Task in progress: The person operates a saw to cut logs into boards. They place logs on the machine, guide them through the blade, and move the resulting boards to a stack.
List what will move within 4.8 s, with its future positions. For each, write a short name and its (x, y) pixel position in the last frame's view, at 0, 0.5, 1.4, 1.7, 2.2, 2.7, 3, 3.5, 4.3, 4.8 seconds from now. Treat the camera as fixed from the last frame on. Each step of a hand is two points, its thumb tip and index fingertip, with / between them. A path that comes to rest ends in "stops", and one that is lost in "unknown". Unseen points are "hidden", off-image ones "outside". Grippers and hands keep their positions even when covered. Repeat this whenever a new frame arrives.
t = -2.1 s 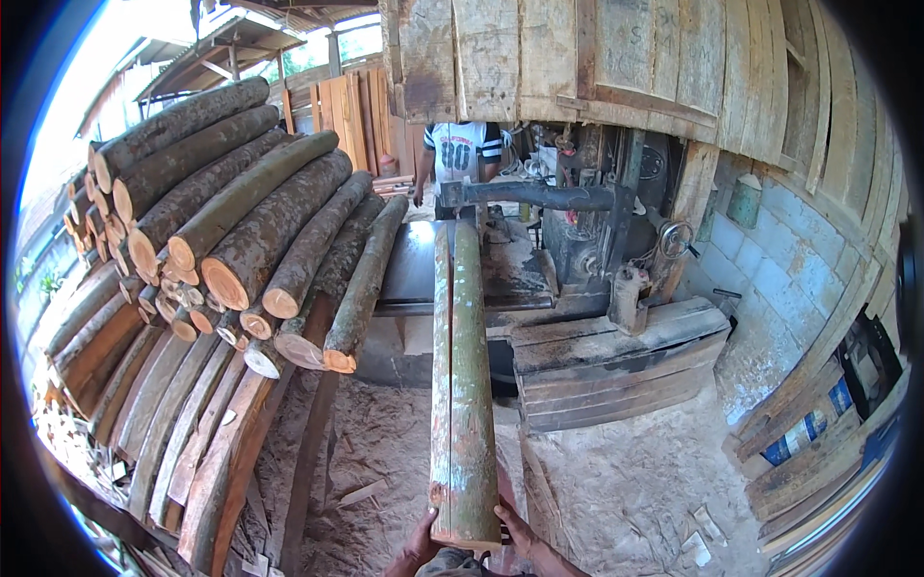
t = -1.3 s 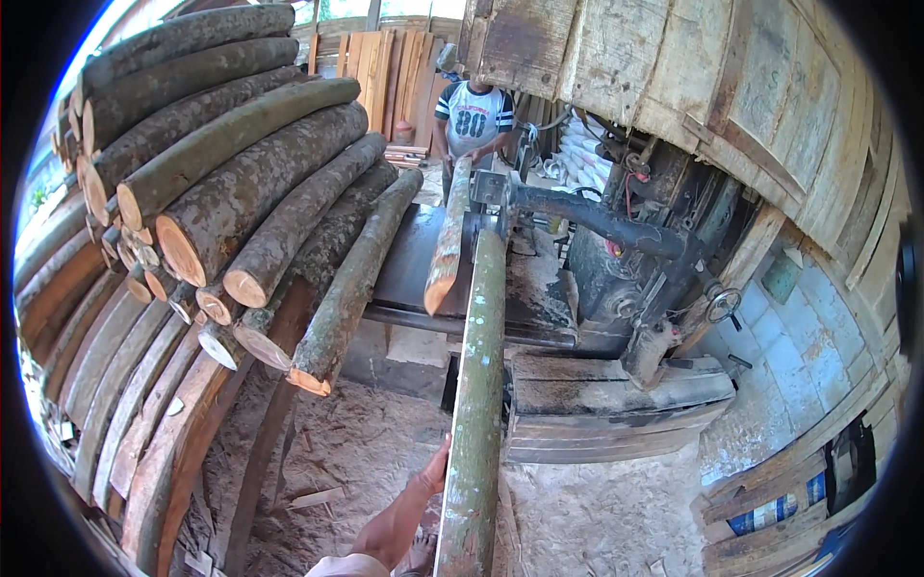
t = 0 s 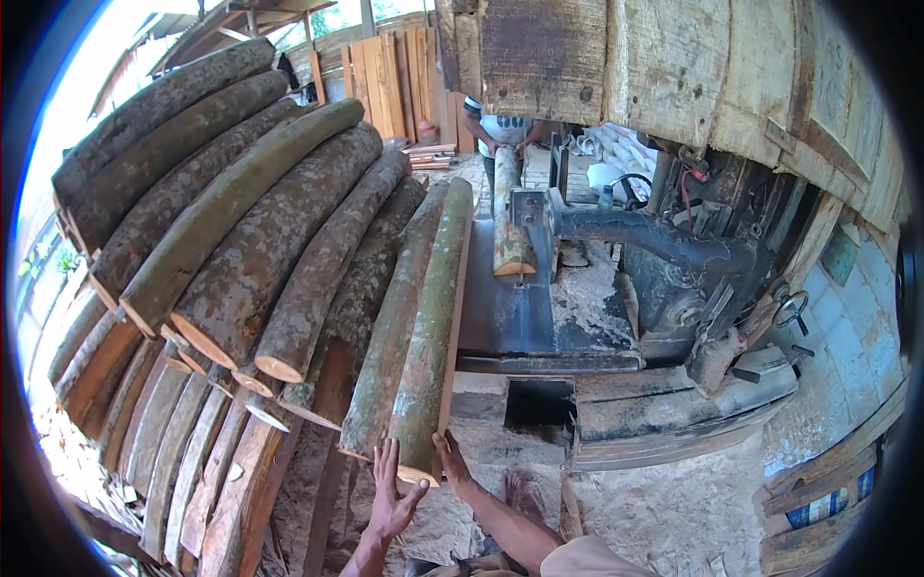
pale mottled half log: (510, 213) (510, 213) (510, 399) (513, 528) outside (572, 412) (583, 323) (587, 250) (541, 328) (548, 443)
thin bark-covered slab: hidden hidden (527, 363) (529, 378) (515, 423) (488, 477) outside (568, 534) stops
thin pale wood strip: hidden hidden hidden hidden hidden hidden hidden hidden (516, 348) (514, 429)
left hand: (429, 483)/(393, 444) (507, 377)/(483, 363) (485, 504)/(467, 483) (478, 556)/(462, 532) outside (459, 377)/(469, 381) outside (534, 546)/(534, 536) (522, 400)/(506, 390) (530, 508)/(513, 476)
right hand: (435, 437)/(445, 428) (520, 400)/(522, 400) (524, 491)/(548, 472) (521, 549)/(546, 523) outside outside unknown

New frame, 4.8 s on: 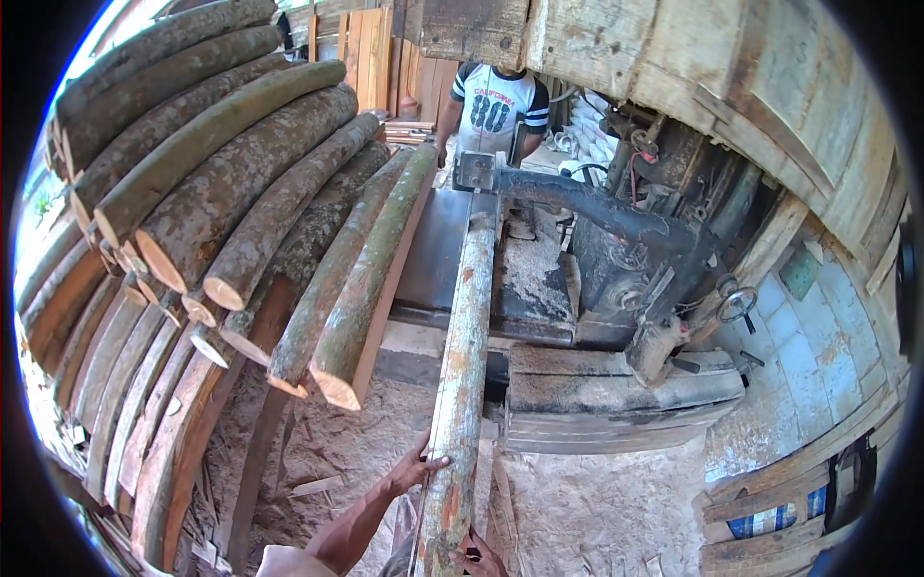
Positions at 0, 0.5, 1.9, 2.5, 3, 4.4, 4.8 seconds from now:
pale mottled half log: (462, 382) (435, 475) hidden (458, 210) (458, 210) (458, 210) (451, 241)
thin pale wood strip: (440, 382) (409, 446) outside hidden hidden hidden hidden
narrow pale board: hidden hidden hidden hidden hidden (474, 261) (465, 277)
left hand: (448, 463)/(434, 429) (420, 544)/(404, 510) outside unknown
right hand: (454, 557)/(468, 534) outside outside outside (510, 575)/(522, 568) (478, 368)/(477, 372) (447, 367)/(456, 364)

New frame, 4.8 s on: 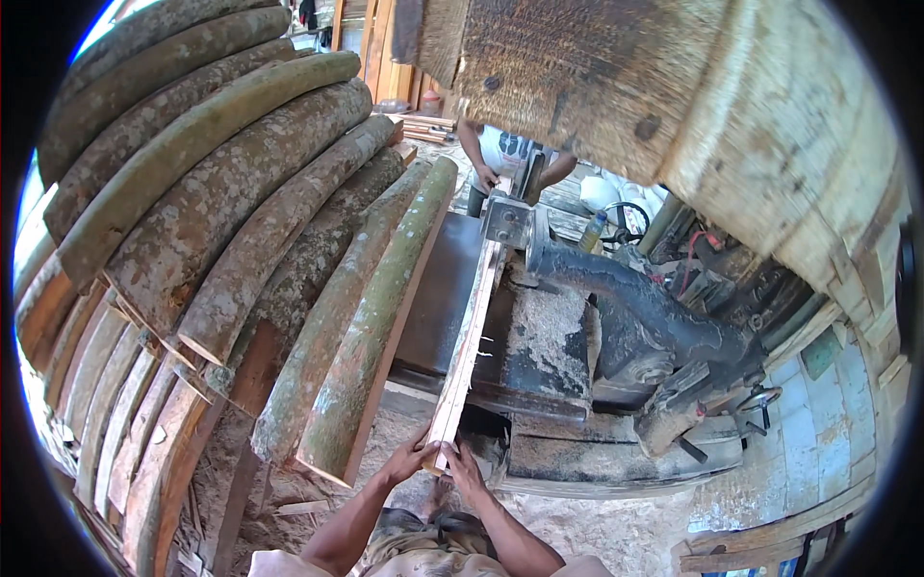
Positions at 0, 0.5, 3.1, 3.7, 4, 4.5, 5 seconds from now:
pale mottled half log: (465, 339) (441, 442) (531, 276) (531, 276) (468, 321) (457, 395) (434, 517)
narrow pale board: (475, 342) (456, 412) (484, 569) stops
narrow pale board: hidden hidden hidden hidden (478, 328) (471, 385) (453, 467)
left hand: (438, 445)/(430, 422) (414, 529)/(408, 501) (360, 559)/(357, 545) (442, 376)/(439, 367) (455, 370)/(446, 366) (440, 485)/(436, 466) outside/(413, 555)
right hand: (446, 445)/(455, 433) (422, 529)/(436, 510) outside (485, 376)/(488, 372) (466, 384)/(472, 383) (432, 505)/(443, 487) outside/(421, 569)

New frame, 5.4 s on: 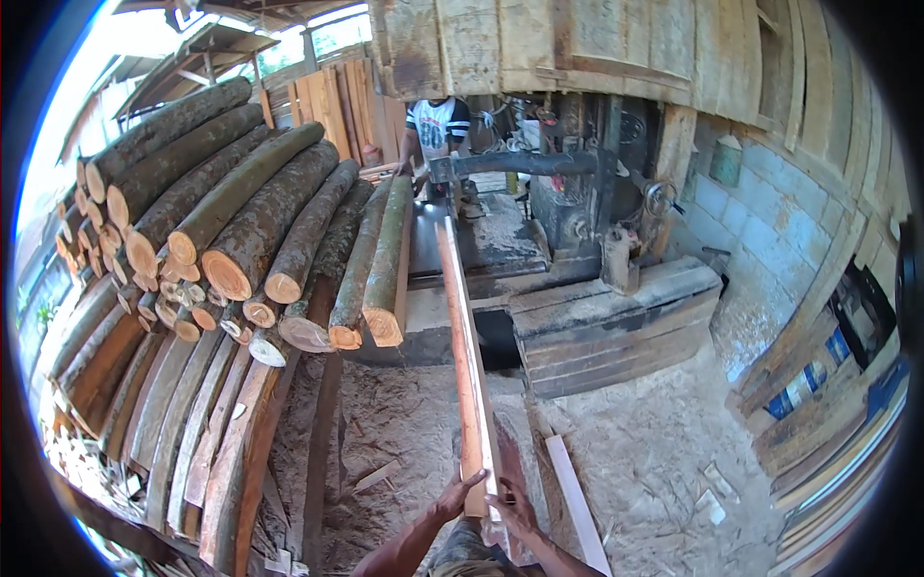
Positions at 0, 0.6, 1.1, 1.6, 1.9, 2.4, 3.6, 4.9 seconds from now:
green-barked half log: (388, 260) (388, 260) (388, 260) (388, 260) (388, 260) (388, 260) (430, 298) (439, 222)
pale mottled half log: (471, 361) (614, 546) hidden hidden hidden hidden hidden hidden
narrow pale board: (481, 361) (574, 442) stops
pale pink board: hidden hidden hidden hidden hidden (459, 260) (457, 298) (523, 417)
left hand: (483, 469)/(480, 463) outside outside (445, 444)/(442, 440) (435, 420)/(431, 423) (422, 270)/(409, 273) (425, 415)/(410, 403) (510, 374)/(495, 359)
right hand: (494, 500)/(511, 479) outside unknown

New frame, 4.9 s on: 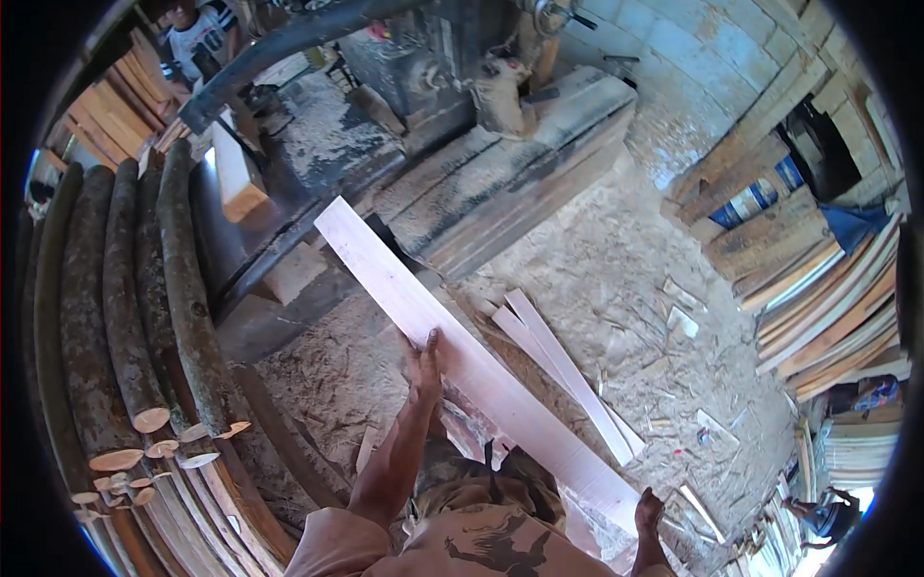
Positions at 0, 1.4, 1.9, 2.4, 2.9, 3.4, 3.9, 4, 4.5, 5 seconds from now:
green-barked half log: (234, 170) (234, 170) (215, 222) (256, 310) (329, 399) (260, 240) (232, 150) stops
pale pink board: hidden (279, 190) (275, 206) (306, 270) (365, 344) (411, 310) (571, 363) (590, 361) (592, 352) (592, 352)
left hand: (430, 334)/(398, 317) (267, 287)/(265, 291) (289, 316)/(277, 312) (366, 435)/(341, 412) (450, 506)/(423, 487) (301, 357)/(296, 351) (496, 371)/(477, 362) (472, 407)/(460, 399) (347, 446)/(344, 441) (274, 288)/(273, 290)
right hand: (647, 488)/(644, 497) (322, 233)/(329, 235) (312, 281)/(325, 273) (394, 400)/(399, 372) (500, 480)/(490, 465) (584, 448)/(585, 444) (714, 452)/(707, 449) (694, 442)/(682, 440) (487, 399)/(492, 402) (344, 246)/(349, 250)

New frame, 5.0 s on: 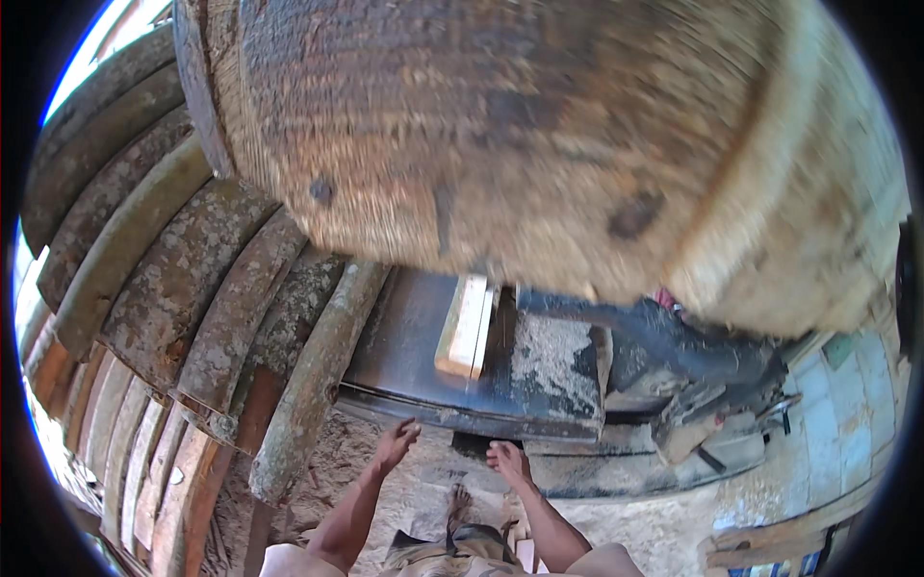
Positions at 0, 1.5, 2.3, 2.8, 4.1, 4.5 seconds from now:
green-barked half log: (462, 326) (423, 543) (455, 382) (516, 315) (460, 369) (449, 413)
pale board with reddish knots: (484, 332) (452, 563) (479, 541) outside hidden (563, 554)
pale sawn board: hidden hidden hidden hidden (480, 378) (476, 402)
left hand: (419, 431)/(412, 420) outside (448, 520)/(440, 498) outside (456, 415)/(438, 396) (437, 513)/(420, 477)
right hand: (495, 446)/(493, 447) outside outside outside (483, 411)/(495, 402) (455, 509)/(467, 487)

